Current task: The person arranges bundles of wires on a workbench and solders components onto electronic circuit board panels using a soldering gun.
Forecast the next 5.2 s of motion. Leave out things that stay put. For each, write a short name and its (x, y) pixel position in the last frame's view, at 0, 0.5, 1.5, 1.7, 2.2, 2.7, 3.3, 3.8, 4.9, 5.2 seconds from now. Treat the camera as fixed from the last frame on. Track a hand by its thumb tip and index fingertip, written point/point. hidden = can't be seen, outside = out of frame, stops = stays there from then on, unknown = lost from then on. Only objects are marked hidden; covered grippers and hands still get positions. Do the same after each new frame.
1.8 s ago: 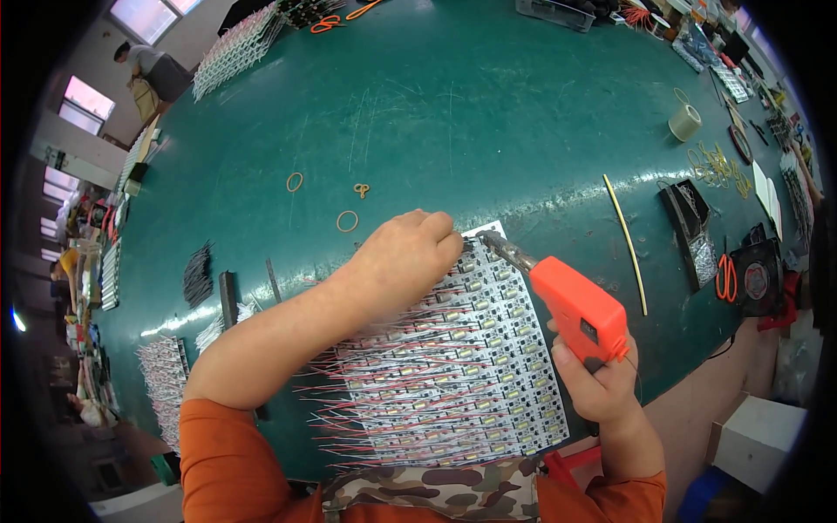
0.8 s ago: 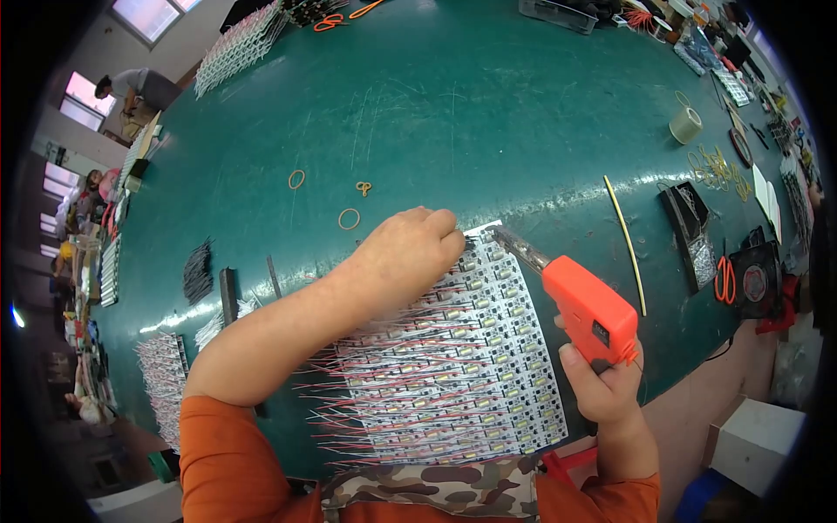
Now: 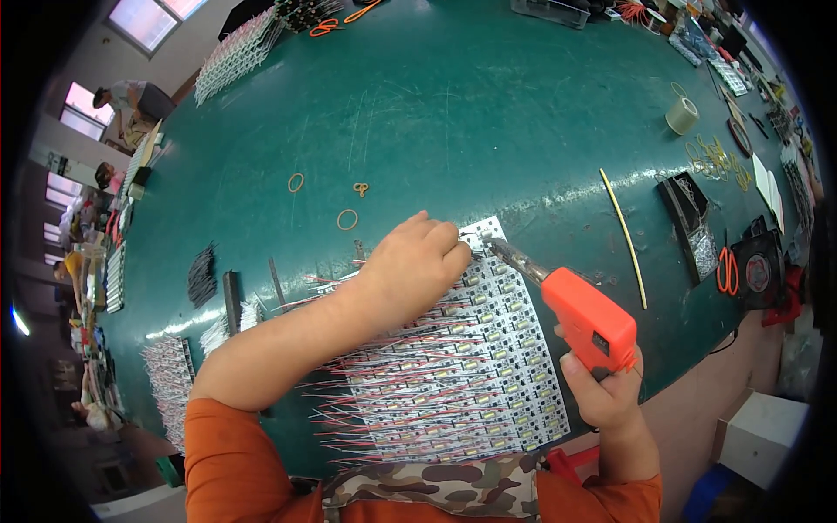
orange soldering gun: (583, 312) (588, 316) (582, 317) (580, 318) (581, 321) (592, 322) (591, 338) (586, 339) (601, 361) (593, 360)
left hand: (449, 266)/(463, 249) (448, 264)/(458, 249) (449, 272)/(457, 262) (450, 271)/(465, 255) (450, 270)/(464, 253) (449, 270)/(462, 253) (457, 286)/(465, 272) (457, 287)/(464, 273) (464, 303)/(474, 289) (462, 307)/(478, 288)
right hand: (572, 361)/(575, 320) (574, 363)/(579, 323) (569, 365)/(574, 331) (564, 368)/(574, 329) (565, 371)/(576, 328) (578, 372)/(584, 327) (571, 386)/(580, 345) (569, 387)/(581, 343) (578, 403)/(596, 358) (574, 404)/(592, 354)

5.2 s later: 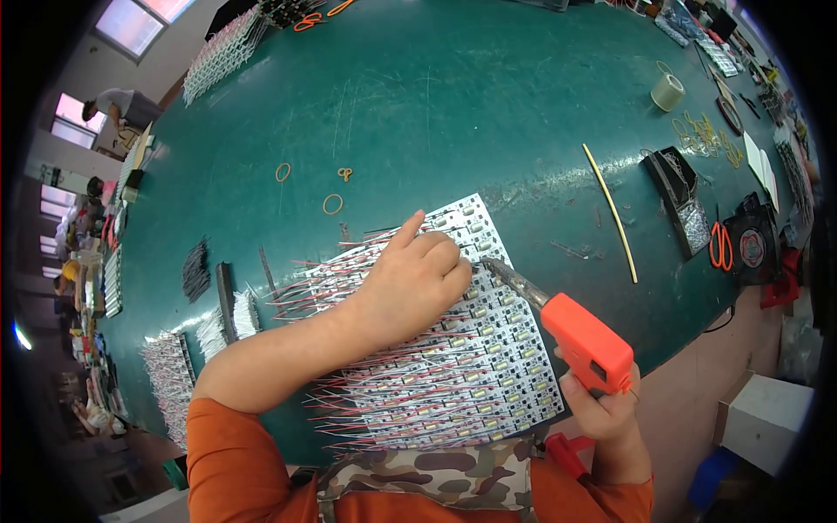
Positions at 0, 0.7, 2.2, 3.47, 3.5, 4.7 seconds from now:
orange soldering gun: (583, 336) (592, 341) (584, 359) (591, 376) (589, 376) (598, 380)
left hand: (449, 285)/(464, 266) (448, 285)/(462, 267) (453, 299)/(468, 284) (459, 312)/(476, 297) stops
right hand: (566, 381)/(582, 329) (571, 383)/(580, 340) (567, 399)/(587, 351) (570, 414)/(591, 369) (570, 414)/(591, 368) (574, 416)/(599, 373)

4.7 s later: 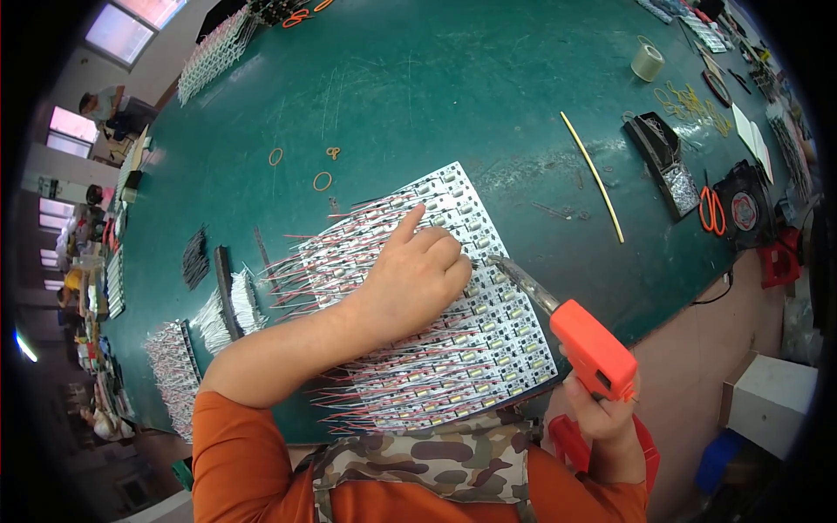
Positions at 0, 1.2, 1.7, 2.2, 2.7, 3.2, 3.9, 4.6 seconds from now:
orange soldering gun: (590, 343) (585, 358) (593, 362) (596, 364) (594, 378) (588, 376) (596, 380) (604, 392)
left hand: (449, 279)/(462, 265) (456, 295)/(471, 281) (458, 293)/(471, 281) (454, 293)/(467, 282) (464, 311)/(480, 299) (467, 310)/(479, 298) (468, 309)/(476, 297) (468, 320)/(484, 310)
right hand: (568, 382)/(590, 335) (567, 393)/(589, 347) (570, 395)/(592, 352) (570, 400)/(591, 357) (570, 410)/(596, 369) (567, 408)/(592, 366) (571, 412)/(597, 373) (577, 422)/(601, 383)

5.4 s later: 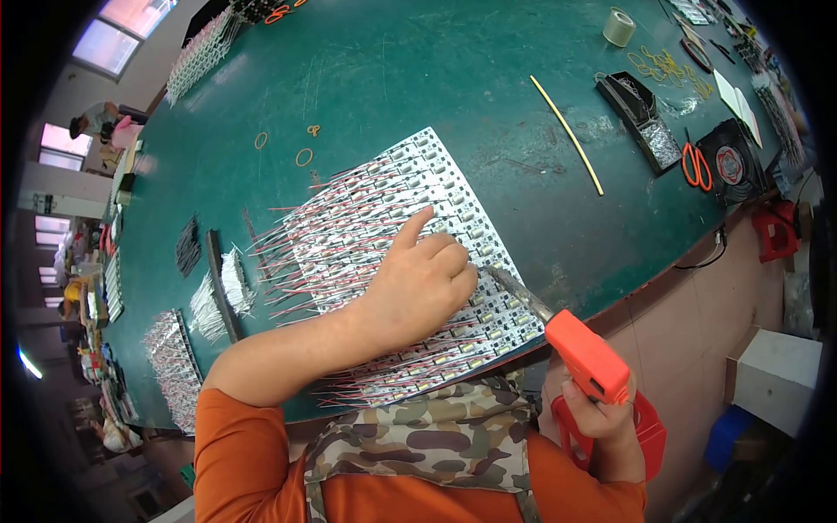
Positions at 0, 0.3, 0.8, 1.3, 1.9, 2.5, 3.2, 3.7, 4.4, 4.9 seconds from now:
orange soldering gun: (583, 350) (590, 354) (601, 362) (588, 367) (592, 369) (616, 365) (639, 287) (652, 296) (654, 308) (654, 296)
left hand: (456, 285)/(468, 273) (456, 285)/(467, 273) (459, 293)/(475, 280) (464, 302)/(479, 288) (464, 301)/(477, 288) (427, 309)/(448, 297) (179, 296)/(177, 289) (189, 251)/(188, 248) (189, 249)/(189, 243) (189, 257)/(190, 249)
right hand: (567, 385)/(587, 339) (571, 387)/(593, 343) (576, 395)/(599, 351) (570, 400)/(591, 359) (573, 401)/(591, 363) (589, 398)/(595, 370) (640, 322)/(617, 298) (643, 330)/(635, 305) (639, 338)/(629, 317) (640, 325)/(636, 300)

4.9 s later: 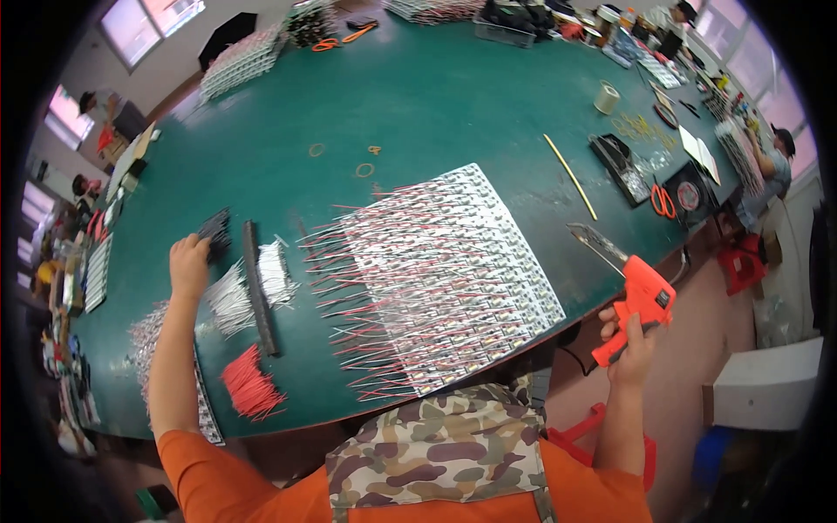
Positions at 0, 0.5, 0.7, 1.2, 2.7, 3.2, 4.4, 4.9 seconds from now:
orange soldering gun: (643, 289) (653, 285) (654, 284) (651, 293) (614, 356) (620, 354) (617, 361) (617, 364)
left hand: (206, 249)/(208, 241) (208, 247)/(206, 246) (206, 233)/(206, 231) (268, 213)/(267, 215) (506, 310)/(515, 298) (506, 307)/(517, 295) (505, 312)/(516, 303) (512, 307)/(515, 301)
right hand: (636, 311)/(630, 296) (648, 305)/(638, 291) (650, 304)/(639, 289) (645, 316)/(636, 299) (600, 385)/(601, 360) (604, 383)/(606, 359) (595, 392)/(607, 354) (597, 398)/(606, 364)

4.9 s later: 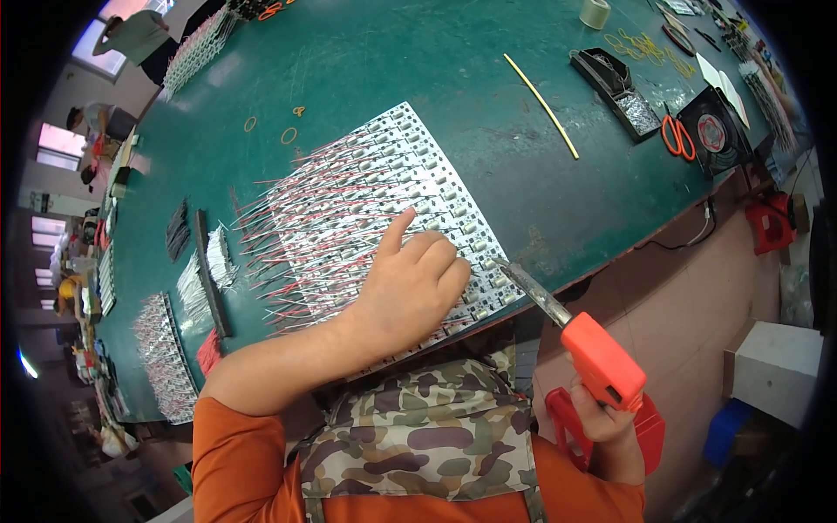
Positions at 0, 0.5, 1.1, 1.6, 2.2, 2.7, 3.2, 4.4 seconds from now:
orange soldering gun: (600, 356) (590, 367) (589, 370) (607, 374) (595, 384) (594, 383) (604, 386) (606, 206)
left hand: (452, 281)/(456, 273) (459, 301)/(471, 288) (460, 299)/(472, 289) (458, 301)/(472, 289) (467, 314)/(483, 302) (470, 314)/(482, 301) (473, 314)/(484, 302) (189, 234)/(189, 234)
right hand: (572, 395)/(585, 355) (569, 399)/(591, 356) (570, 401)/(589, 361) (578, 406)/(585, 383) (573, 411)/(595, 372) (569, 411)/(596, 369) (578, 411)/(587, 392) (588, 245)/(595, 201)

